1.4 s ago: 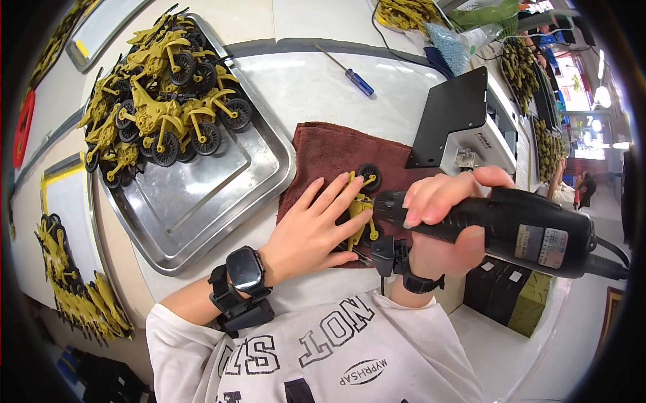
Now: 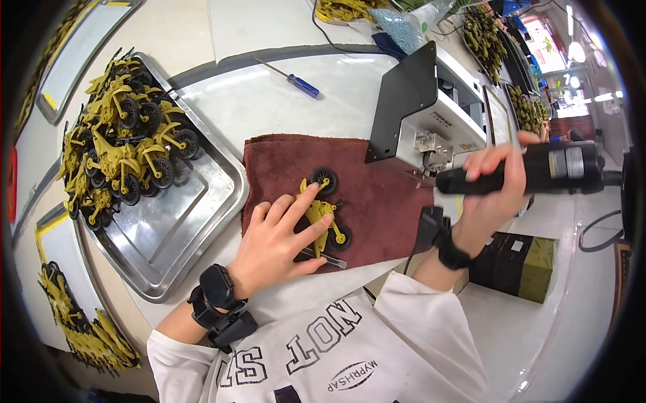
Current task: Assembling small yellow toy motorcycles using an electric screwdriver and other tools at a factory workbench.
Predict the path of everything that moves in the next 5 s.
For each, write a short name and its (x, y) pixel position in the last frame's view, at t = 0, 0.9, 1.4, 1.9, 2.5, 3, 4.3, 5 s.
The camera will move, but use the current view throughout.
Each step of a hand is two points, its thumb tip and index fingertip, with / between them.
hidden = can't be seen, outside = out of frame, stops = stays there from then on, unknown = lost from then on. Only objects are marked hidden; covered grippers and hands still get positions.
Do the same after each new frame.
black electric screwdriver: (520, 171) (440, 136) (473, 209) (525, 161) (446, 293) (418, 306) (525, 152) (457, 284)
right hand: (520, 158)/(526, 131) (384, 133)/(399, 100) (423, 201)/(447, 136) (535, 149)/(536, 128) (392, 327)/(433, 261) (347, 318)/(374, 276) (527, 133)/(531, 120) (417, 316)/(458, 254)

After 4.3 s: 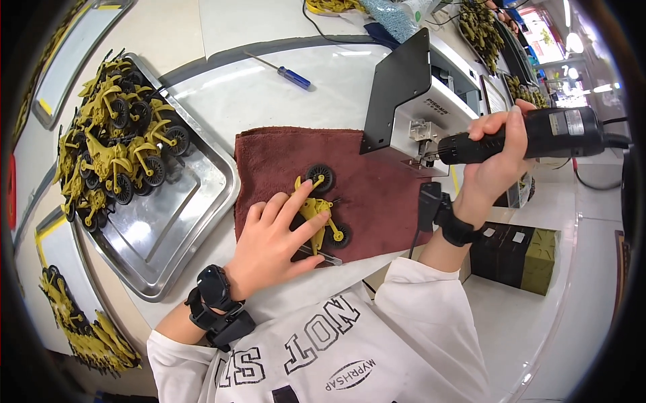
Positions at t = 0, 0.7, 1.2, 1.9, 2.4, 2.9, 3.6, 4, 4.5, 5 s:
black electric screwdriver: (523, 137) (454, 278) (440, 266) (464, 329) outside outside outside (447, 395) (465, 361) (472, 344)
yellow toy motorcycle: hidden (318, 210) (320, 211) (306, 214) (155, 275) (63, 296) (75, 282) stops
yellow toy motorcycle: (108, 158) (108, 158) (108, 158) (108, 158) (108, 158) (108, 158) (108, 158) (111, 156) (259, 229) (307, 194)
right hand: (524, 117)/(528, 103) (413, 312)/(454, 246) (390, 281)/(426, 234) (474, 378)/(520, 349) outside outside outside outside (507, 384)/(518, 380) (507, 364)/(501, 377)

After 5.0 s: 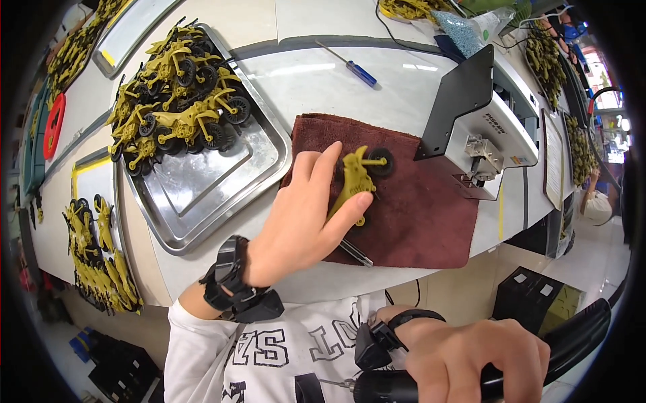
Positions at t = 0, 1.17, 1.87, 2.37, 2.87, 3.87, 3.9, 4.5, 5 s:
black electric screwdriver: (479, 375) (581, 203) (497, 230) (476, 195) (539, 243) (465, 189) (464, 188) (436, 194) (420, 201)
yellow toy motorcycle: (354, 184) (361, 201) stops
left hand: (355, 197)/(336, 148) (348, 239)/(360, 175) (352, 246)/(360, 196) (350, 246)/(362, 207) (348, 245)/(361, 212) stops
right hand: outside (585, 176)/(602, 158) (473, 219)/(530, 160) (414, 185)/(470, 143) (554, 235)/(583, 180) (396, 175)/(464, 115) (391, 173)/(456, 113) (365, 183)/(435, 120) (333, 199)/(369, 142)

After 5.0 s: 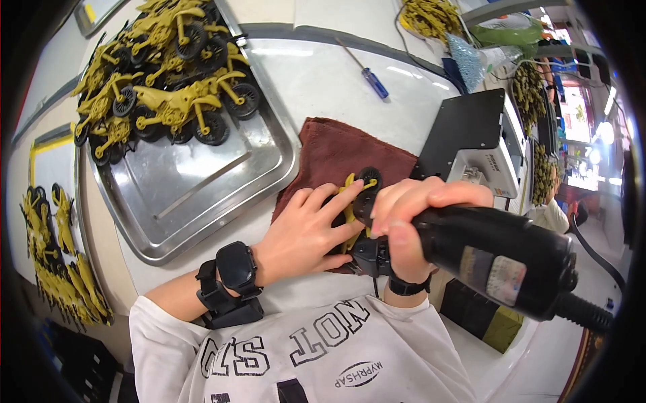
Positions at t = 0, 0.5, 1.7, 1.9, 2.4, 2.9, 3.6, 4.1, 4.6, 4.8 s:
black electric screwdriver: (469, 247) (500, 267) (507, 220) (501, 214) (494, 198) (498, 195) (495, 202) (493, 204) (507, 222) (503, 214)
left hand: (342, 254)/(357, 226) (346, 263)/(362, 237) (345, 264)/(363, 235) (346, 265)/(363, 235) (345, 264)/(362, 236) (373, 252)/(379, 193) (365, 197)/(377, 189) (364, 196)/(372, 189) stops
right hand: (377, 230)/(434, 188) (480, 286)/(534, 238) (478, 195)/(517, 169) (467, 193)/(507, 164) (457, 179)/(496, 154) (457, 183)/(503, 143) (470, 183)/(485, 161) (467, 187)/(484, 166) (494, 209)/(516, 169) (486, 198)/(508, 159)

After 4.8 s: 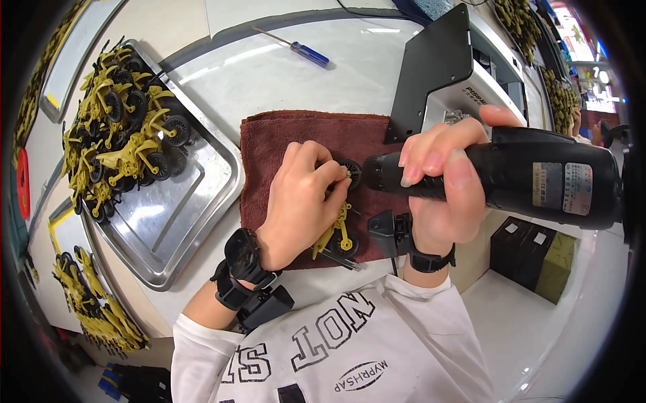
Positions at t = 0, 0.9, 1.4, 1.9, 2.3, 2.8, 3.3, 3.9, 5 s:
black electric screwdriver: (495, 176) (483, 163) (492, 182) (484, 168) (486, 168) (482, 163) (490, 176) (484, 176) (473, 169)
right hand: (458, 160)/(485, 90) (399, 152)/(432, 92) (431, 167)/(491, 97) (439, 148)/(479, 107) (450, 144)/(472, 96) (445, 140)/(467, 96) (481, 160)/(501, 96) (467, 151)/(486, 105) (477, 156)/(484, 87)

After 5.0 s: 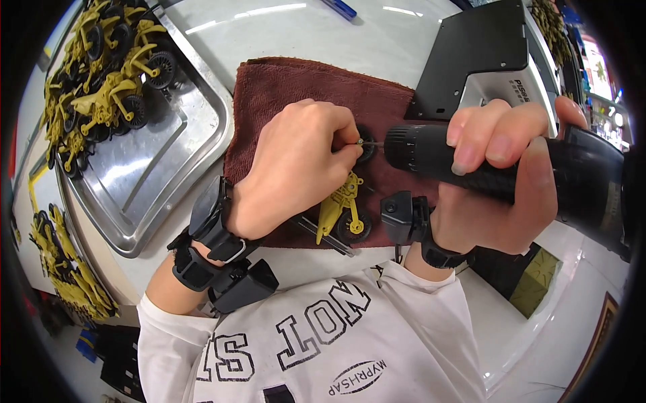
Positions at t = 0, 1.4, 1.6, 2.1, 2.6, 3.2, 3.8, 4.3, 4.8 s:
black electric screwdriver: (510, 171) (500, 109) (500, 100) (499, 96) (499, 186) (474, 198) (485, 185) stops
yellow toy motorcycle: (343, 191) (340, 192) (341, 192) (342, 193) (330, 192) (358, 233) (365, 294) (376, 296) (370, 296)
left hand: (351, 148)/(342, 140) (348, 164)/(344, 149) (344, 171)/(342, 148) (348, 152)/(347, 140) (339, 156)/(346, 144) (354, 219)/(356, 191) (346, 276)/(357, 265) (371, 284)/(357, 288) (382, 282)/(361, 289)
right hand: (541, 161)/(557, 85) (463, 60)/outside (460, 60)/outside (522, 89)/(505, 23) (556, 193)/(555, 154) (505, 212)/(504, 158) (384, 341)/(379, 229) (397, 338)/(392, 250) (394, 328)/(375, 253)

